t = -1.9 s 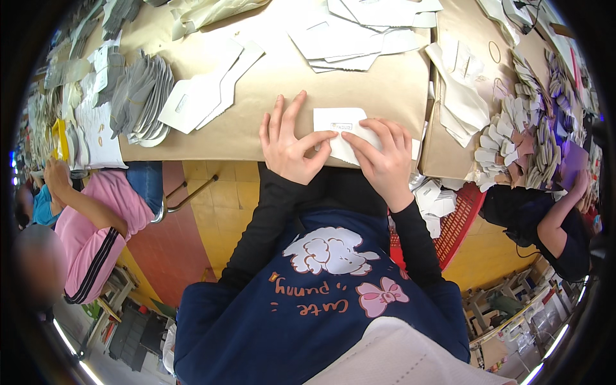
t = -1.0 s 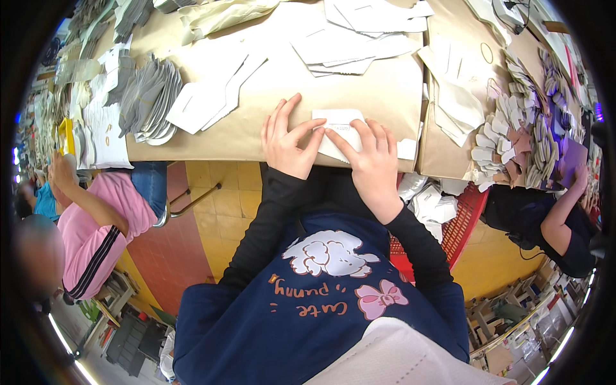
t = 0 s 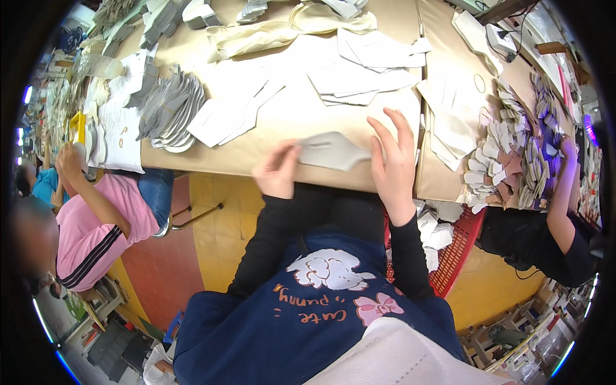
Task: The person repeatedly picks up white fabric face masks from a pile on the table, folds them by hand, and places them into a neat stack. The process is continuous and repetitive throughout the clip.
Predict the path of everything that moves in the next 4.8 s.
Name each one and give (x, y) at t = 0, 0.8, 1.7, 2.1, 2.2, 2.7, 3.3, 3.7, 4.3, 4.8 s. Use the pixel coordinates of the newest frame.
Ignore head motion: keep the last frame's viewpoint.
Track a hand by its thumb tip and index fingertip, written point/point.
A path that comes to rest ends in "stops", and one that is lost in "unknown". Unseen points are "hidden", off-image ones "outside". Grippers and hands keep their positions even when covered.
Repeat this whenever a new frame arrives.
white fabric piece with label window: (334, 151) (225, 118) (225, 118) (225, 118) (225, 118) (225, 118) (225, 118) (225, 118) (228, 117) (279, 149)
white fabric piece with label window: (346, 79) (356, 80) (355, 152) (356, 160) (356, 160) (355, 161) (359, 157) (362, 156) (373, 148) (366, 146)
left hand: (289, 148)/(285, 139) (274, 148)/(278, 140) (324, 157)/(317, 132) (332, 173)/(339, 160) (332, 173)/(341, 159) (333, 168)/(343, 158) (329, 163)/(333, 151) (234, 136)/(202, 127) (236, 139)/(208, 129) (257, 147)/(242, 129)
right hand: (374, 142)/(370, 119) (318, 105)/(314, 79) (352, 202)/(343, 187) (366, 185)/(361, 169) (362, 185)/(358, 167) (366, 180)/(361, 163) (372, 183)/(368, 163) (364, 184)/(362, 160) (378, 179)/(376, 159) (392, 169)/(393, 145)

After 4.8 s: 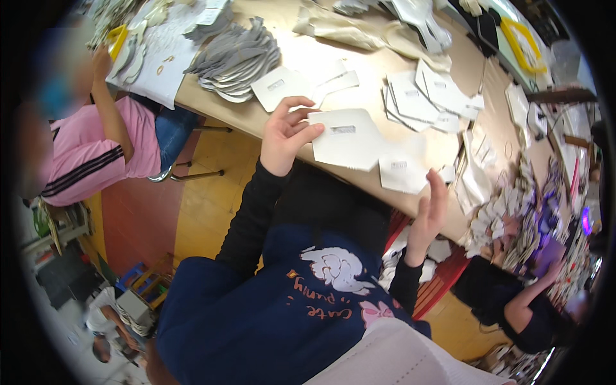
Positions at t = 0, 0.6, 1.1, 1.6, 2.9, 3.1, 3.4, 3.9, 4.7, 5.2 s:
white fabric piece with label window: (348, 139) (385, 191) (380, 180) (373, 180) stops
left hand: (319, 129)/(310, 105) (364, 168)/(364, 149) (351, 164)/(356, 147) (358, 162)/(361, 144) (354, 170)/(362, 153) (353, 171)/(360, 154) (353, 170)/(360, 154) (352, 170)/(360, 154) (351, 170)/(361, 153) (349, 172)/(354, 162)
right hand: (424, 194)/(430, 174) (415, 209)/(418, 194) (403, 198)/(406, 186) (385, 191)/(381, 183) (385, 191)/(381, 181) (385, 191)/(381, 182) (384, 191)/(381, 182) (385, 190)/(381, 181) (384, 191)/(381, 182) (383, 192)/(386, 183)

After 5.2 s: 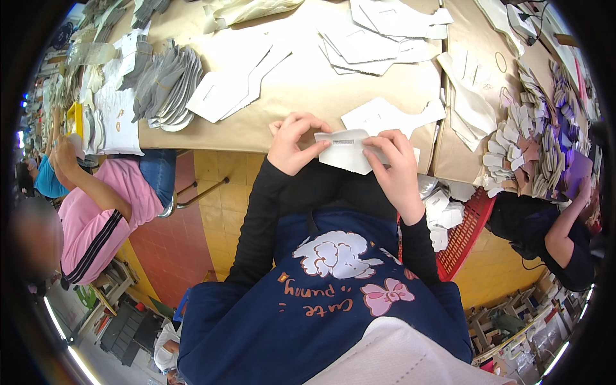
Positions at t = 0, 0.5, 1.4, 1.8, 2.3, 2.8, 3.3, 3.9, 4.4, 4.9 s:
white fabric piece with label window: (346, 151) (382, 147) (388, 152) (388, 143) (398, 158) (400, 190) (365, 168) (322, 143) (308, 134) (306, 135)
left hand: (323, 146)/(324, 134) (362, 177)/(365, 176) (362, 175)/(369, 170) (362, 166)/(363, 163) (369, 184)/(378, 177) (361, 207)/(370, 206) (346, 158)/(352, 159) (293, 135)/(297, 136) (275, 131)/(279, 124) (276, 135)/(277, 129)
right hand: (367, 155)/(367, 144) (371, 198)/(391, 191) (378, 178)/(380, 177) (376, 174)/(378, 177) (380, 187)/(387, 189) (371, 214)/(381, 211) (369, 176)/(368, 181) (346, 112)/(345, 87) (327, 121)/(322, 108) (327, 121)/(324, 120)

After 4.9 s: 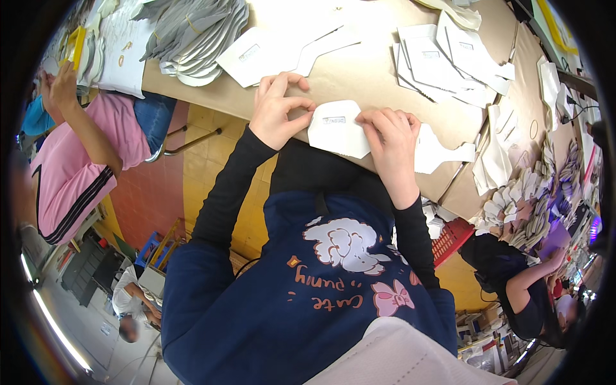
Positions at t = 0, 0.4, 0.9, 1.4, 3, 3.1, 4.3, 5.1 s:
white fabric piece with label window: (340, 128) (339, 128) (339, 126) (338, 126) (349, 141) (351, 143) (279, 57) (273, 50)
left hand: (306, 116)/(309, 111) (309, 117)/(311, 113) (309, 114)/(318, 106) (317, 122)/(309, 114) (324, 127)/(324, 112) (326, 127)/(326, 110) (231, 58)/(208, 49) (390, 165)/(409, 162)
right hand: (367, 124)/(364, 122) (364, 125)/(355, 116) (362, 131)/(346, 110) (364, 131)/(340, 109) (376, 140)/(382, 130) (379, 142)/(384, 134) (459, 159)/(464, 148) (409, 169)/(411, 171)

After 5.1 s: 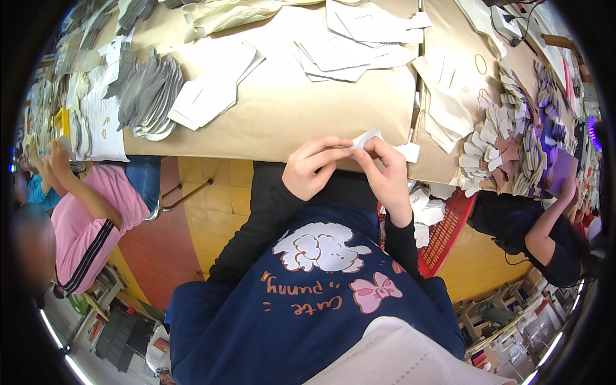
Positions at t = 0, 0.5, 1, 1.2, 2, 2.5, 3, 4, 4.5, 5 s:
white fabric piece with label window: (369, 141) (356, 136) (352, 132) (350, 134) (342, 126) (340, 126) (339, 123) (334, 111) (328, 125) (402, 161)
left hand: (335, 156)/(349, 147) (332, 154)/(337, 148) (328, 154)/(329, 150) (328, 153)/(331, 147) (318, 150)/(321, 142) (313, 147)/(317, 141) (311, 140)/(309, 137) (308, 131)/(309, 129) (319, 139)/(313, 114) (296, 128)/(301, 127)
right hand: (356, 153)/(360, 155) (348, 158)/(349, 159) (342, 161)/(344, 158) (344, 159)/(345, 156) (332, 152)/(332, 149) (329, 151)/(329, 148) (324, 147)/(326, 146) (321, 141)/(325, 138) (342, 144)/(342, 144) (440, 158)/(435, 150)

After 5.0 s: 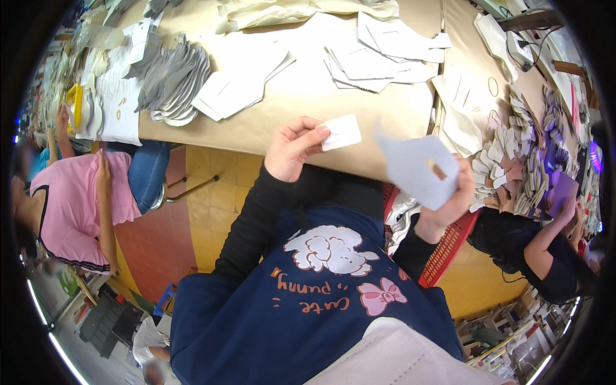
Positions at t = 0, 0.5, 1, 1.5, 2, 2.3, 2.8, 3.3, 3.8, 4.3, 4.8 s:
small white rectangular backing patch: (340, 132) (355, 133) (347, 132) (341, 133) stops
small printed logo label: hidden (354, 135) (350, 140) (418, 142) (367, 147) (343, 154) (345, 153) (341, 154) (340, 138) stops
left hand: (320, 131)/(325, 131) (332, 137)/(342, 133) (339, 142)/(346, 138) (327, 129)/(329, 129) (344, 165)/(344, 145) (336, 156)/(343, 149) (334, 158)/(340, 152) (326, 153)/(329, 148) (329, 136)/(325, 129) (329, 134)/(320, 117) (329, 133)/(322, 120)
right hand: (452, 171)/(447, 164) (376, 160)/(381, 148) (358, 145)/(359, 139) (425, 145)/(424, 144) (382, 156)/(383, 150) (352, 160)/(347, 150) (356, 156)/(363, 123) (352, 153)/(350, 143) (354, 140)/(353, 135) stops

